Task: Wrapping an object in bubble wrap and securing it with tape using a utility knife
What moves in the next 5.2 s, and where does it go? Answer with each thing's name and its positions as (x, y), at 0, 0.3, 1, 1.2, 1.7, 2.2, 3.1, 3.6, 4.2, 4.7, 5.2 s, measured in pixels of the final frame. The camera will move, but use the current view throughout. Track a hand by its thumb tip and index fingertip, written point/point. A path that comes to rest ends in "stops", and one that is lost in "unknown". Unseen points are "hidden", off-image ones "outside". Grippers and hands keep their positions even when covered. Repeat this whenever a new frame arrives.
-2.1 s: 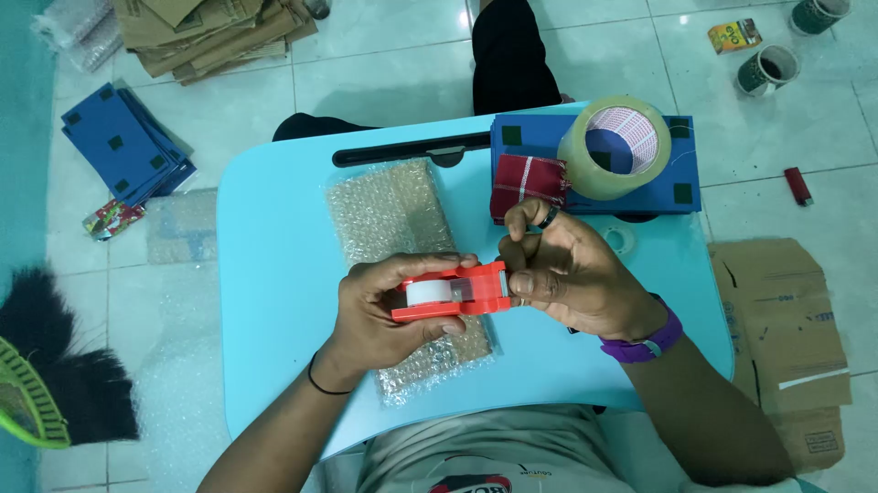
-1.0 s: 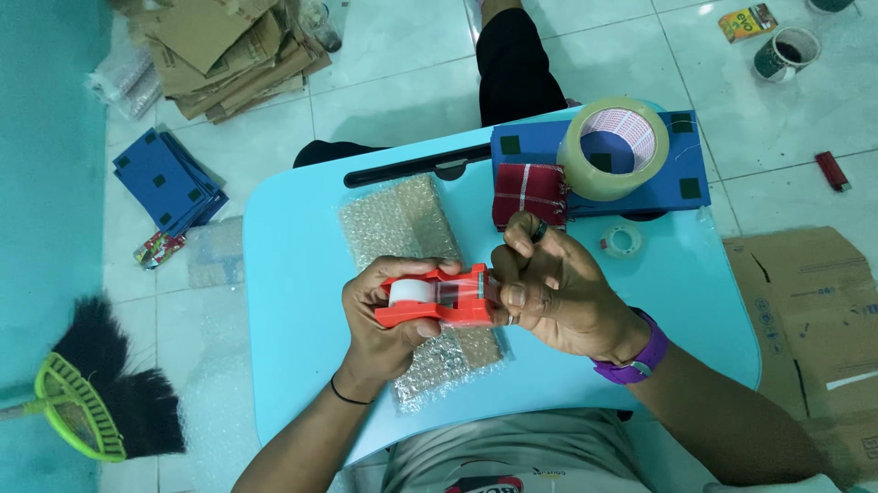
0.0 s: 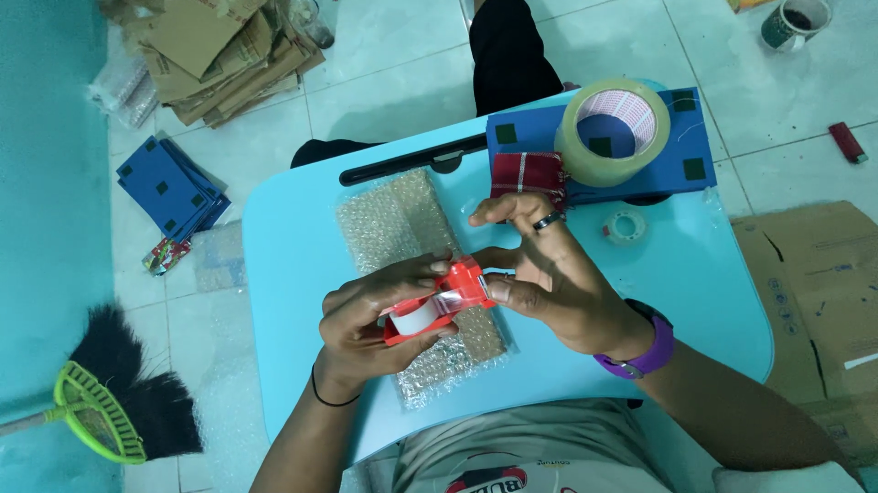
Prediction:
red tape dispenser: (439, 300) (439, 295) (444, 280) (449, 284) (449, 295) (445, 320) (688, 226) (700, 241) (694, 244) stops
left hand: (459, 338)/(431, 287) (451, 320)/(436, 280) (447, 305)/(445, 273) (452, 312)/(453, 272) (456, 322)/(450, 281) (463, 348)/(441, 298) (448, 307)/(445, 268) (418, 281)/(417, 255) (441, 349)/(473, 308) (405, 324)/(406, 320) (403, 315)/(419, 305)
right hand: (496, 289)/(488, 228) (503, 267)/(493, 240) (472, 299)/(475, 275) (483, 302)/(486, 279) (505, 292)/(505, 285) (505, 282)/(501, 225) (695, 257)/(744, 206) (707, 274)/(758, 199) (584, 286)/(548, 339) (501, 274)/(501, 231) (432, 311)/(435, 297)

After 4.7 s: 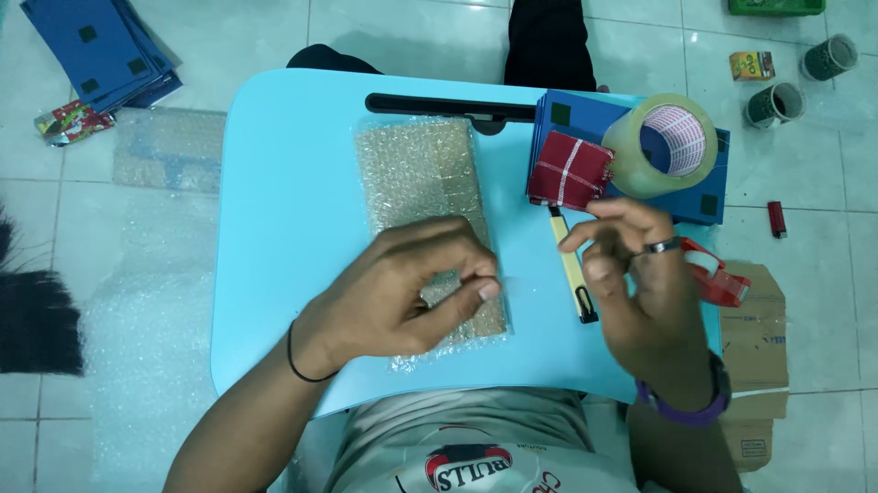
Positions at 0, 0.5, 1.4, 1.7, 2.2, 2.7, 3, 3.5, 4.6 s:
strip of clear tape: (499, 281) (488, 272) (491, 219) (480, 222) (450, 224) (441, 228) (447, 224) (449, 228) hidden
left hand: (496, 288)/(490, 284) (474, 277)/(495, 270) (477, 259)/(480, 218) (474, 241)/(468, 243) (403, 206)/(410, 172) (424, 228)/(422, 182) (436, 229)/(424, 186) (438, 231)/(425, 186) (441, 218)/(426, 184)
right hand: (588, 259)/(592, 215) (494, 279)/(498, 265) (506, 215)/(507, 208) (492, 220)/(491, 210) (458, 231)/(461, 221) (447, 233)/(449, 221) (454, 224)/(454, 215) (458, 224)/(464, 195) (461, 223)/(468, 201)

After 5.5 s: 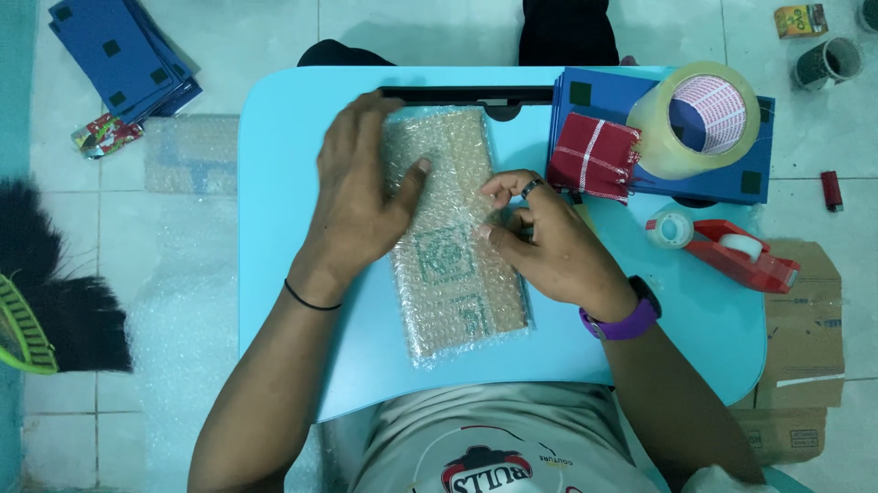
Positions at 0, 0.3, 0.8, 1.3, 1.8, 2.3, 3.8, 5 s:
bubble-wrapped cardboard package: (451, 233) (449, 235) (482, 215) (510, 210) (459, 252) (431, 251) (553, 237) (512, 251)
left hand: (425, 166)/(402, 105) (392, 154)/(367, 161) (432, 183)/(361, 58) (451, 264)/(445, 218) (420, 273)/(433, 287) (417, 280)/(413, 215) (556, 296)/(511, 208) (492, 267)/(470, 204)
right hand: (484, 231)/(482, 194) (481, 241)/(477, 207) (514, 229)/(532, 162) (520, 269)/(503, 231) (576, 289)/(553, 251) (478, 348)/(464, 313) (566, 335)/(571, 223) (589, 352)/(575, 266)

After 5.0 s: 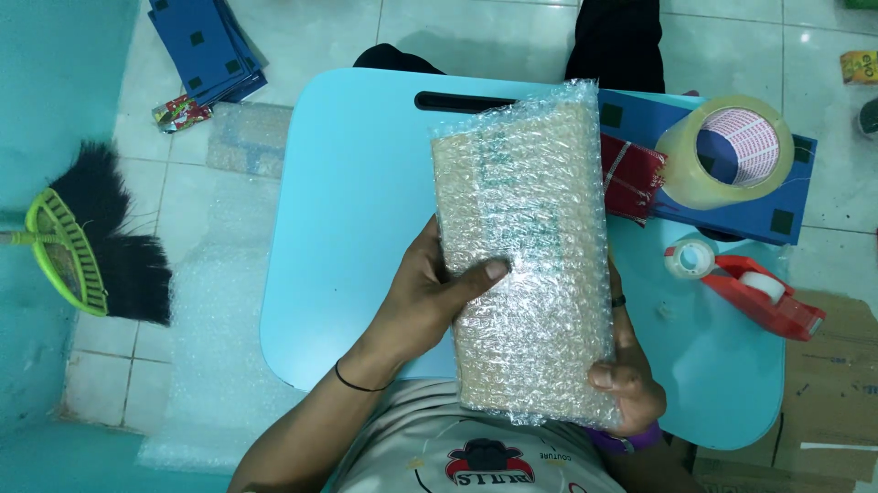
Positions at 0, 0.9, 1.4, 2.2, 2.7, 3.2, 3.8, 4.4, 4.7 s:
bubble-wrapped cardboard package: (525, 257) (480, 236) (440, 233) (496, 241) (476, 209) (469, 218) (500, 187) (507, 185) (499, 179)
left hand: (500, 266)/(490, 206) (469, 241)/(443, 184) (439, 235)/(404, 167) (449, 162)/(446, 122) (458, 200)/(386, 81) (422, 144)/(366, 58) (352, 101)/(369, 77) (397, 136)/(390, 86) (378, 135)/(358, 63)
right hand: (593, 370)/(590, 284) (558, 325)/(582, 247) (526, 340)/(527, 242) (565, 314)/(546, 222) (521, 280)/(554, 206) (515, 293)/(549, 218) (615, 227)/(588, 186) (607, 236)/(623, 216) (606, 248)/(618, 186)

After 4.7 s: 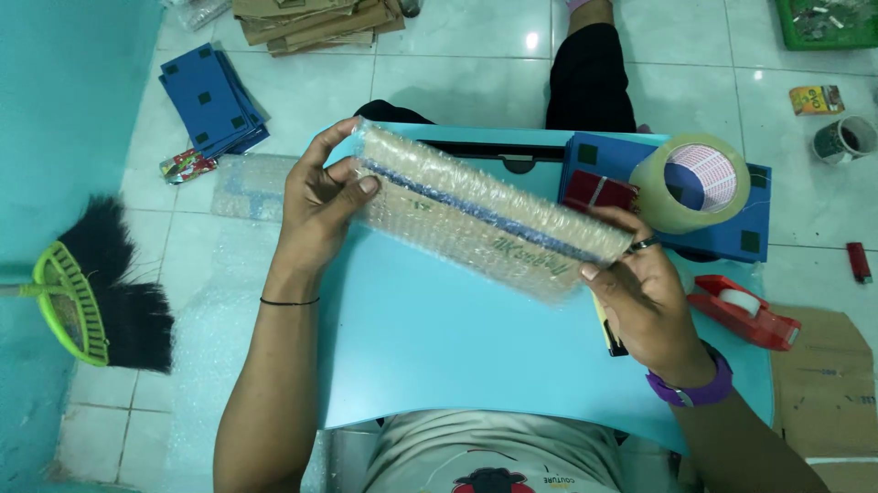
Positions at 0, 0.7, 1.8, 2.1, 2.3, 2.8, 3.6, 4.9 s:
bubble-wrapped cardboard package: (487, 214) (459, 278) (451, 251) (465, 253) (455, 258) (456, 287) (425, 241) (425, 241)
yellow utility knife: (606, 315) (606, 315) (606, 315) (604, 291) (593, 290) (602, 309) (789, 311) (613, 341)
small crumpled tape scrap: (657, 327) (657, 327) (657, 327) (657, 327) (657, 327) (657, 327) (657, 327) (560, 318)
left hand: (378, 180)/(359, 120) (274, 286)/(284, 256) (493, 307)/(465, 244) (462, 260)/(453, 209) (433, 251)/(425, 212) (489, 370)/(495, 292) (607, 347)/(647, 310) (552, 320)/(556, 308)
right hand: (587, 271)/(593, 216) (557, 336)/(513, 324) (597, 357)/(597, 314) (590, 344)/(597, 304) (592, 347)/(592, 304) (634, 351)/(627, 294) (787, 358)/(780, 312) (651, 367)/(634, 341)

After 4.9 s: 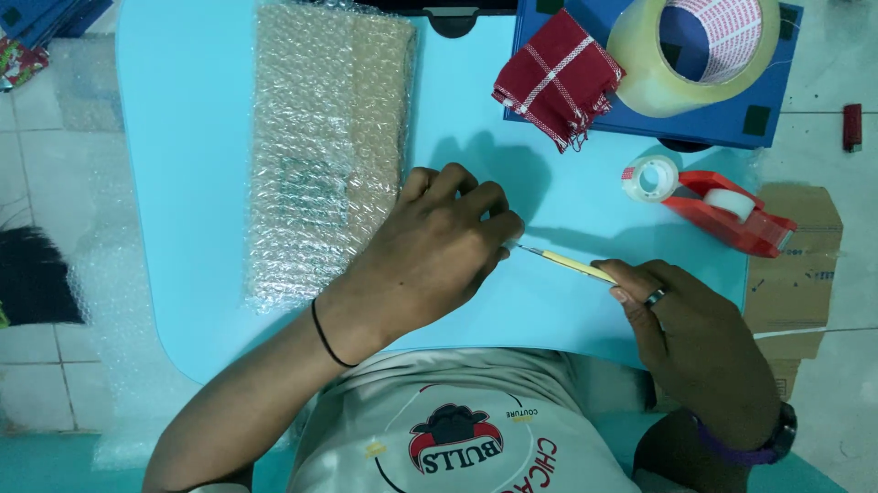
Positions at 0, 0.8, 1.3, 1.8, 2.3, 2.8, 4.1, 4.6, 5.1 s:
yellow utility knife: (576, 266) (565, 258) (568, 260) (575, 265) (562, 259) (570, 266) (571, 261) (600, 264) (601, 242)
left hand: (501, 252)/(505, 236) (501, 252)/(500, 230) (508, 244)/(493, 231) (506, 248)/(487, 231) (505, 249)/(494, 226) (507, 247)/(498, 225) (484, 241)/(502, 227) (509, 258)/(490, 234) (491, 228)/(492, 242)
right hand: (619, 293)/(602, 259) (622, 297)/(587, 252) (623, 298)/(594, 253) (635, 319)/(606, 263) (612, 298)/(584, 251) (615, 326)/(593, 265) (613, 306)/(593, 258) (654, 301)/(629, 258) (621, 276)/(621, 237)

